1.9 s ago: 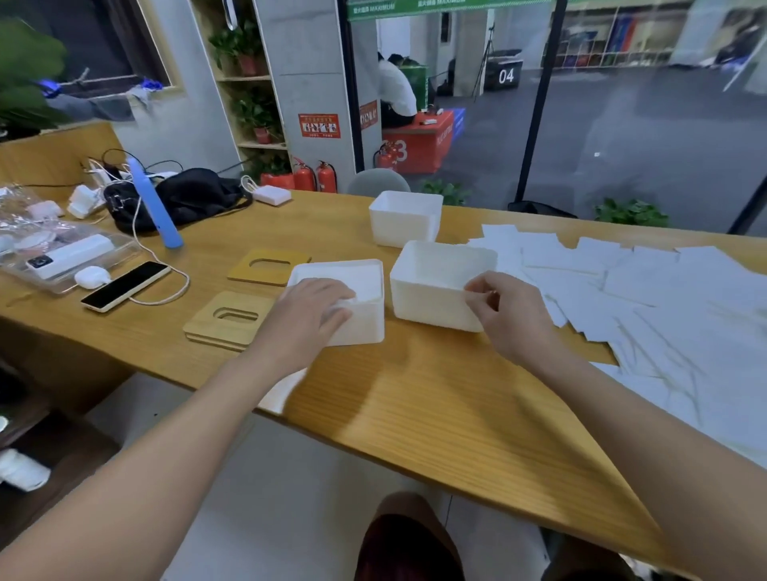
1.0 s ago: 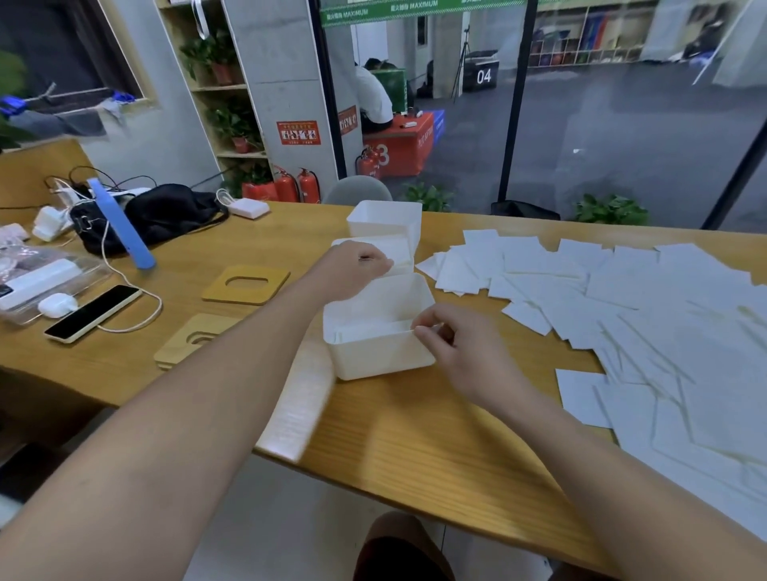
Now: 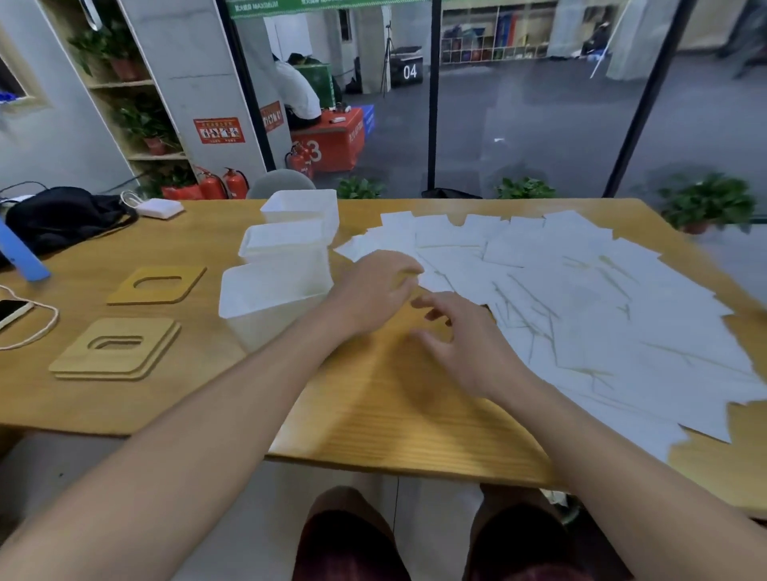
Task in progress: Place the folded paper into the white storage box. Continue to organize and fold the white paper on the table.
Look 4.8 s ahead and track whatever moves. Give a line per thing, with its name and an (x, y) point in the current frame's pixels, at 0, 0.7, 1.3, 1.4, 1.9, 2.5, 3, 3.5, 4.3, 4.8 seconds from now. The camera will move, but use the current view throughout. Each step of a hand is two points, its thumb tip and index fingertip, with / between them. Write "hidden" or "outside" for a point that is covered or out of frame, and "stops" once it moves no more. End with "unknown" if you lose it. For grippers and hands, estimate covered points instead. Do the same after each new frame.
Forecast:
white folded tissue: (471, 340) (493, 350) (431, 335) (432, 334) (428, 344) (428, 344) (428, 344) (428, 344) hidden hidden
white folded tissue: hidden hidden hidden hidden hidden (465, 279) (436, 285) (431, 283) (429, 334) (431, 344)
left hand: (411, 274)/(417, 267) (471, 326)/(466, 333) (395, 317)/(406, 308) (408, 318)/(422, 310) (419, 293)/(429, 284) (417, 297)/(423, 293) (411, 290)/(420, 293) (415, 292)/(420, 273) (406, 318)/(429, 295) (413, 318)/(412, 304)
right hand: (412, 329)/(411, 304) (500, 373)/(502, 349) (489, 365)/(486, 336) (469, 362)/(466, 336) (465, 290)/(488, 281) (472, 291)/(477, 274) (426, 293)/(430, 286) (445, 290)/(445, 287) (448, 311)/(448, 302) (443, 315)/(435, 306)

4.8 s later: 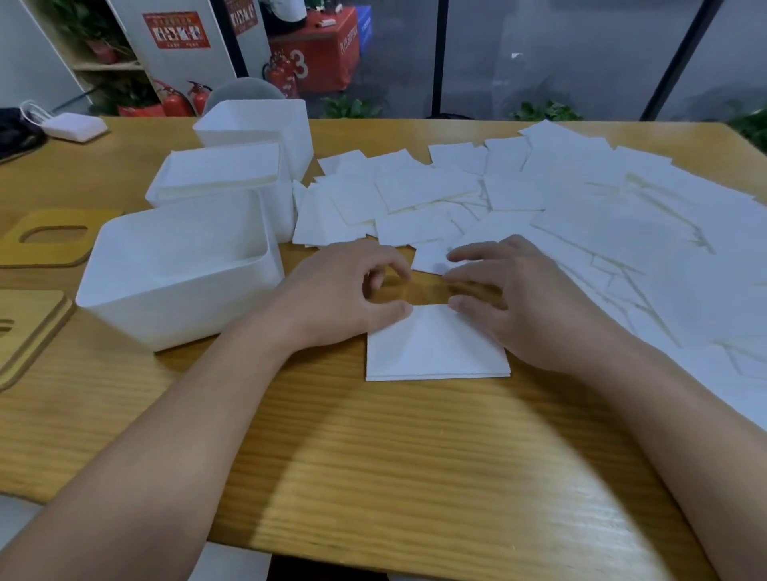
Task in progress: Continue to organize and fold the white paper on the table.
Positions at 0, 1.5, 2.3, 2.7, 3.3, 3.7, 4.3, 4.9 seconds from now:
white folded tissue: hidden (440, 324) (423, 320) (423, 320) (423, 320) (423, 320) hidden hidden
white folded tissue: hidden hidden hidden hidden (460, 248) (443, 276) (429, 314) (424, 318)
left hand: (411, 304)/(410, 281) (403, 273)/(411, 269) (382, 258)/(400, 248) (381, 255)/(395, 254) (404, 262)/(399, 261) (416, 257)/(406, 221) (394, 281)/(414, 254) (401, 262)/(412, 265)
right hand: (456, 299)/(443, 283) (471, 285)/(472, 288) (431, 320)/(428, 296) (435, 310)/(431, 288) (474, 251)/(480, 252) (467, 257)/(464, 258) (464, 283)/(472, 276) (450, 293)/(456, 280)

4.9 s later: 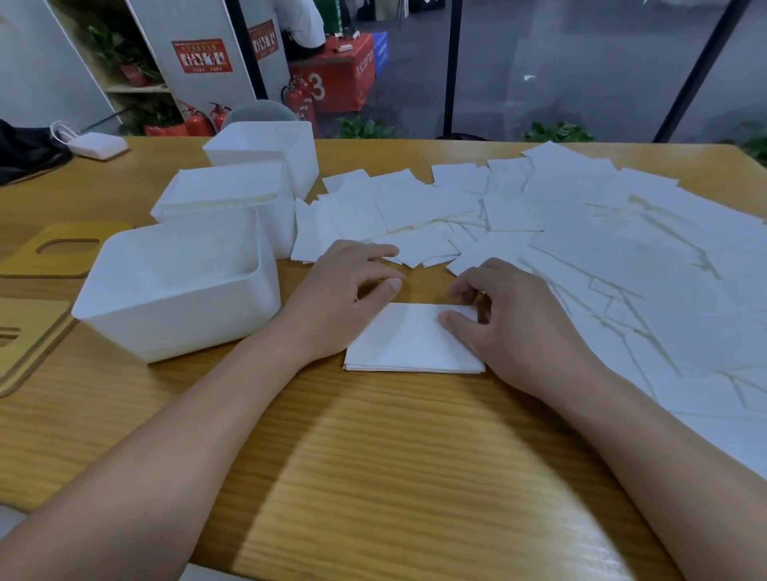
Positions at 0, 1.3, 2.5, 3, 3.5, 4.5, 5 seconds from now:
white folded tissue: hidden (425, 283) (419, 336) (419, 336) (419, 336) hidden hidden
white folded tissue: hidden hidden (383, 248) (387, 265) (412, 275) (428, 321) (421, 335)
left hand: (395, 281)/(406, 284) (390, 265)/(401, 257) (402, 284)/(405, 266) (414, 289)/(420, 285) (374, 273)/(389, 274) (388, 277)/(404, 256) (380, 283)/(390, 272)
right hand: (442, 313)/(449, 300) (454, 276)/(449, 271) (444, 307)/(448, 299) (433, 319)/(418, 298) (458, 289)/(447, 280) (476, 288)/(472, 292) (461, 307)/(465, 299)

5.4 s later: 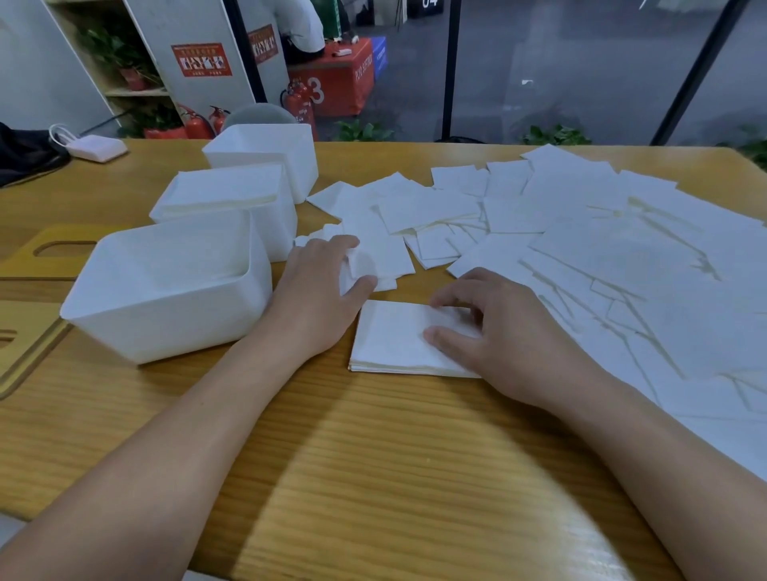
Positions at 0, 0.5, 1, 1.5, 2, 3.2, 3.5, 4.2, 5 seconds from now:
white folded tissue: (378, 252) (382, 262) (383, 262) (420, 270) (426, 305) (417, 341) stops
white folded tissue: hidden hidden hidden hidden hidden (381, 276) (403, 274) (405, 273) (426, 287)
left hand: (372, 272)/(358, 238) (373, 272)/(363, 241) (369, 258)/(364, 227) (375, 270)/(374, 185) (396, 278)/(398, 232) (373, 276)/(377, 277) (399, 297)/(413, 288) (394, 284)/(397, 287) (379, 248)/(393, 222)
right hand: (428, 329)/(431, 308) (428, 330)/(431, 310) (426, 330)/(429, 311) (446, 273)/(478, 215) (465, 277)/(465, 249) (435, 328)/(429, 312) (444, 311)/(450, 251) (434, 317)/(425, 293) (479, 264)/(468, 255)

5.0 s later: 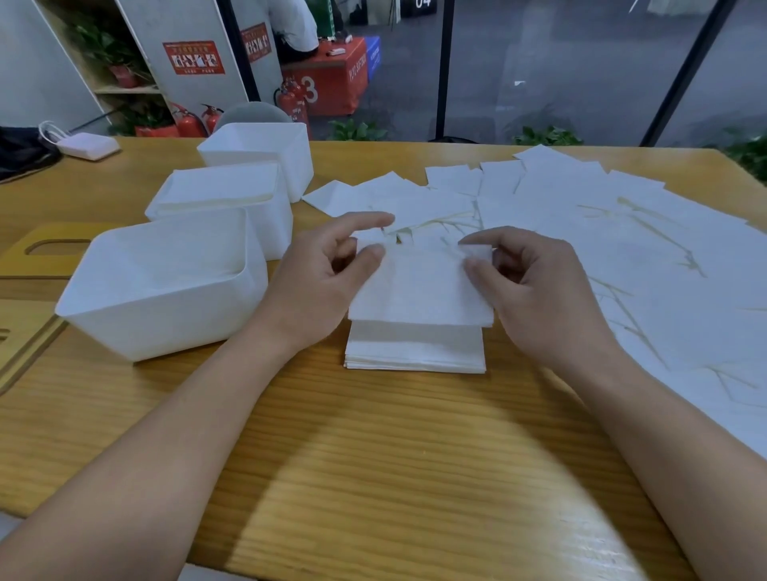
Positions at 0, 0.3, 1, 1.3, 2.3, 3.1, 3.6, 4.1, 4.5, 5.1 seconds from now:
white folded tissue: (422, 283) (421, 328) (412, 332) (412, 332) (412, 332) hidden hidden hidden hidden hidden
white folded tissue: hidden (367, 262) (368, 261) (368, 259) (420, 276) (415, 331) stops
white folded tissue: hidden hidden hidden hidden hidden (356, 256) (356, 256) (359, 260) (363, 266) (429, 289)
left hand: (376, 245)/(389, 219) (376, 290)/(396, 250) (366, 273)/(375, 277) (368, 269)/(354, 301) (384, 255)/(391, 262) (374, 292)/(395, 273) (379, 277)/(363, 244) (357, 277)/(356, 251) (347, 255)/(360, 258) (416, 309)/(421, 282)
right hand: (473, 260)/(462, 251) (465, 304)/(459, 284) (434, 320)/(434, 311) (429, 317)/(431, 310) (461, 266)/(458, 268) (450, 300)/(454, 304) (424, 309)/(434, 315) (427, 322)/(431, 313) (428, 321)/(431, 308) (451, 286)/(449, 284)

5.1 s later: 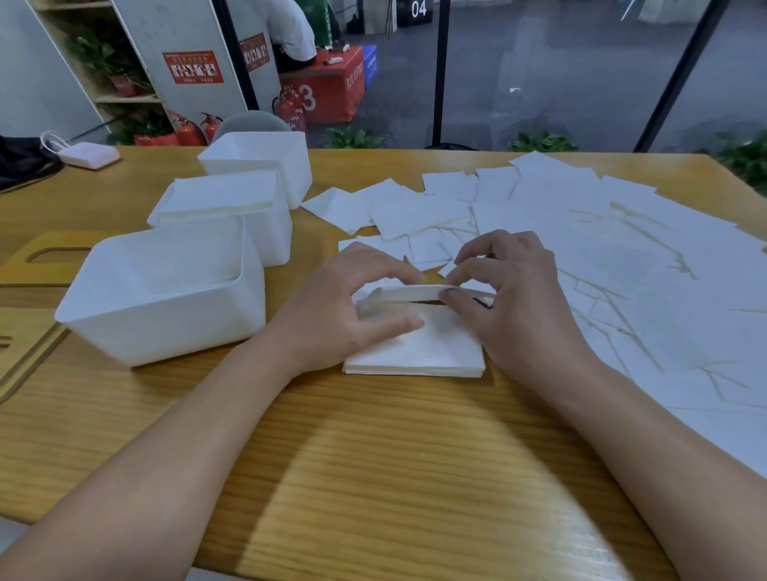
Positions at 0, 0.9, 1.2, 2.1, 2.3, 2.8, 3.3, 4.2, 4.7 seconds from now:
white folded tissue: (425, 294) (412, 333) (409, 336) (405, 346) (405, 346) (405, 346) (405, 346) (405, 346) hidden
white folded tissue: hidden (375, 269) (375, 269) (375, 269) (375, 269) (375, 267) (387, 274) (417, 286) (416, 340)
left hand: (414, 314)/(418, 287) (376, 285)/(395, 268) (374, 299)/(389, 290) (374, 290)/(372, 293) (376, 294)/(373, 293) (363, 283)/(371, 292) (401, 285)/(402, 273) (382, 252)/(388, 236) (387, 289)/(383, 271)
right hand: (448, 290)/(446, 289) (454, 302)/(459, 280) (452, 311)/(461, 301) (420, 334)/(416, 312) (419, 334)/(414, 311) (419, 335)/(414, 311) (418, 330)/(405, 284) (462, 265)/(458, 263) (453, 320)/(455, 289)

